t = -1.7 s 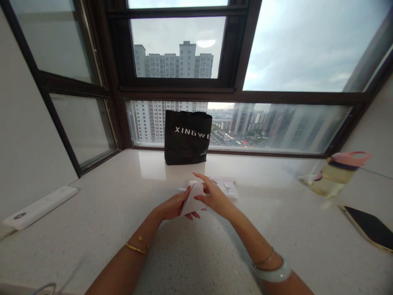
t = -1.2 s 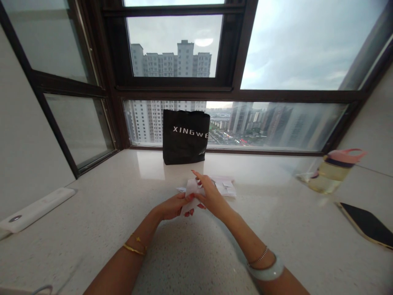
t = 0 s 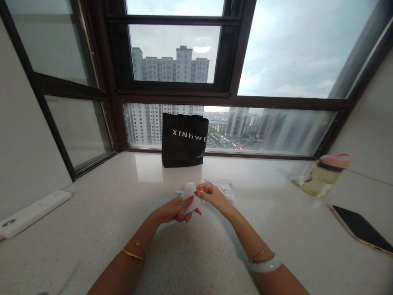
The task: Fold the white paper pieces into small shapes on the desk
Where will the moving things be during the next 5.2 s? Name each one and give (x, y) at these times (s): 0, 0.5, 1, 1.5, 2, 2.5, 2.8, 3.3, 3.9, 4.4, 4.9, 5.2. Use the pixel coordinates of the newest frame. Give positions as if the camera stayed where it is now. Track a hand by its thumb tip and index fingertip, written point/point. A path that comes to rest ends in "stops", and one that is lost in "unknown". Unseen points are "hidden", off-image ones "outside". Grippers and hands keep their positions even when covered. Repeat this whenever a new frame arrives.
white folded paper triangles: (191, 199) (222, 201) (228, 204) (235, 207) stops
white folded paper V shapes: (179, 193) (179, 193) (179, 193) (186, 202) (186, 206) (191, 197) (194, 194) (189, 196) (191, 196) (192, 196) (191, 195) (186, 190)
left hand: (193, 196)/(200, 215) (203, 219)/(210, 225) (192, 196)/(198, 202) (178, 199)/(184, 192) (187, 198)/(188, 197) (186, 190)/(190, 185) (198, 202)/(200, 194) (189, 189)/(189, 188) (188, 186)/(189, 208) (193, 190)/(192, 210) (193, 189)/(193, 211) (184, 183)/(186, 201)
right hand: (196, 194)/(194, 192) (226, 201)/(236, 207) unknown

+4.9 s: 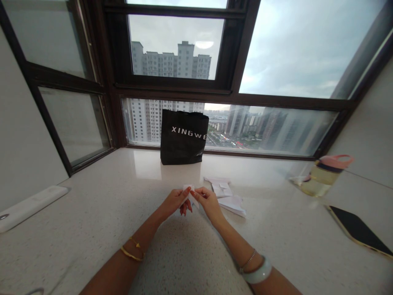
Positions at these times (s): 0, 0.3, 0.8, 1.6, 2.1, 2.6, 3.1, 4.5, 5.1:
white folded paper V shapes: (189, 193) (183, 187) (181, 186) (190, 195) (190, 194) (190, 195) (187, 192) (189, 195) (205, 195)
left hand: (190, 187)/(191, 209) (182, 180)/(183, 199) (177, 178)/(179, 193) (191, 190)/(191, 198) (188, 189)/(186, 198) (191, 191)/(192, 196) (188, 188)/(185, 200) (190, 188)/(188, 210) (187, 188)/(193, 196)
right hand: (192, 192)/(192, 195) (197, 189)/(192, 190) (191, 199)/(191, 195) (194, 192)/(192, 187) (195, 191)/(192, 186) (195, 192)/(190, 187) (192, 192)/(191, 185) (192, 192)/(191, 192) (208, 193)/(207, 195)

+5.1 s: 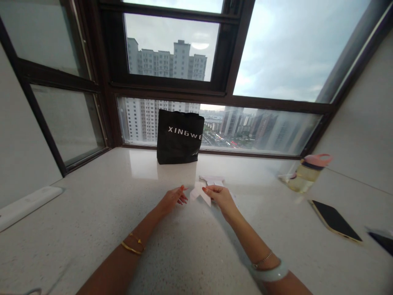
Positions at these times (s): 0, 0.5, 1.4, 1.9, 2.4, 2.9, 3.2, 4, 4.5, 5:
white folded paper V shapes: (200, 193) (226, 220) (228, 217) (228, 217) (228, 217) (228, 217) (228, 217) (228, 217) hidden hidden
white folded paper squares: (215, 182) (215, 182) (215, 182) (215, 182) (215, 182) (215, 182) (215, 182) (211, 186) (214, 191) (187, 191)
pile of white folded papers: hidden hidden hidden hidden hidden hidden hidden hidden (208, 197) (168, 196)
left hand: (183, 186)/(190, 194) (184, 190)/(182, 204) (175, 188)/(180, 188) (175, 197)/(181, 190) (169, 194)/(174, 188) (167, 193)/(173, 189) (168, 192)/(173, 184) (195, 205)/(201, 197) (221, 220)/(226, 215) (160, 199)/(163, 184)
right hand: (203, 190)/(203, 192) (229, 214)/(237, 212) (176, 204)/(174, 189) (176, 212)/(170, 195) (173, 198)/(172, 188) (167, 203)/(169, 189) (167, 203)/(168, 188) (209, 174)/(205, 170) (218, 187)/(215, 185) (196, 179)/(199, 181)

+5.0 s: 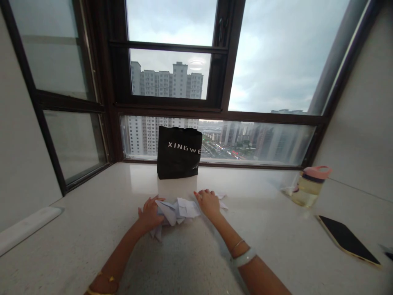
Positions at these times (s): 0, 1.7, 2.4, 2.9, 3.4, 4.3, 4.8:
pile of white folded papers: (168, 215) (178, 205) (179, 215) (176, 207) (180, 207) (141, 211) (137, 212)
left hand: (160, 218)/(163, 202) (166, 190)/(166, 181) (171, 207)/(169, 198) (166, 183)/(163, 177) (184, 233)/(187, 215) (164, 207)/(166, 205) (168, 201)/(166, 198)
right hand: (196, 196)/(199, 197) (201, 185)/(201, 178) (192, 199)/(191, 197) (206, 183)/(210, 177) (194, 209)/(189, 199) (204, 212)/(199, 200) (202, 209)/(198, 200)

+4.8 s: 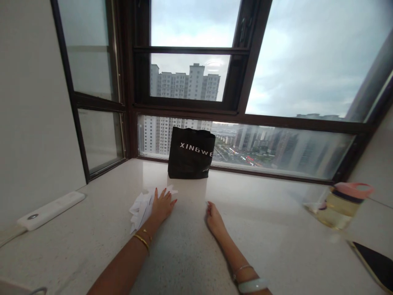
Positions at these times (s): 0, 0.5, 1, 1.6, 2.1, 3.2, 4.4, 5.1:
pile of white folded papers: (147, 206) (147, 208) (147, 208) (147, 208) (147, 208) (152, 206) (174, 221) (174, 226)
left hand: (176, 200)/(175, 197) (189, 213)/(190, 208) (189, 215)/(189, 211) (189, 218)/(188, 210) (188, 218)/(188, 210) (154, 195)/(148, 187) (191, 214)/(189, 199) (172, 194)/(172, 192)
right hand: (210, 212)/(207, 203) (201, 215)/(200, 207) (202, 215)/(200, 206) (202, 215)/(200, 206) (202, 215)/(200, 206) (201, 215)/(201, 205) (202, 208)/(203, 198) (201, 213)/(201, 205)

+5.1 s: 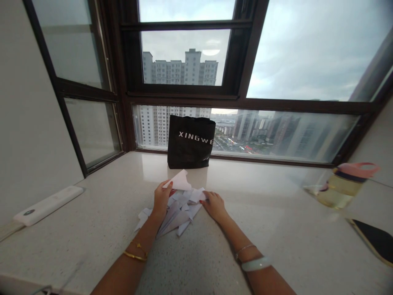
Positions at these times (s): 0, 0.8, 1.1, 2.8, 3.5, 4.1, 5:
white folded paper squares: (196, 195) (201, 180) (198, 182) hidden hidden hidden hidden
white folded paper with notched tip: (179, 181) (176, 176) (176, 177) (192, 182) (177, 177) (174, 174) (173, 174)
narrow white folded paper: hidden hidden hidden hidden (196, 198) (206, 189) (206, 201)
left hand: (173, 183)/(172, 182) (172, 184)/(172, 182) (172, 185)/(172, 183) (187, 189)/(188, 188) (175, 185)/(176, 187) (172, 184)/(174, 182) (172, 184)/(171, 178)
right hand: (203, 201)/(203, 193) (215, 188)/(212, 180) (214, 189)/(211, 181) (197, 192)/(194, 190) (208, 198)/(203, 191) (218, 190)/(216, 183) (179, 218)/(182, 214)

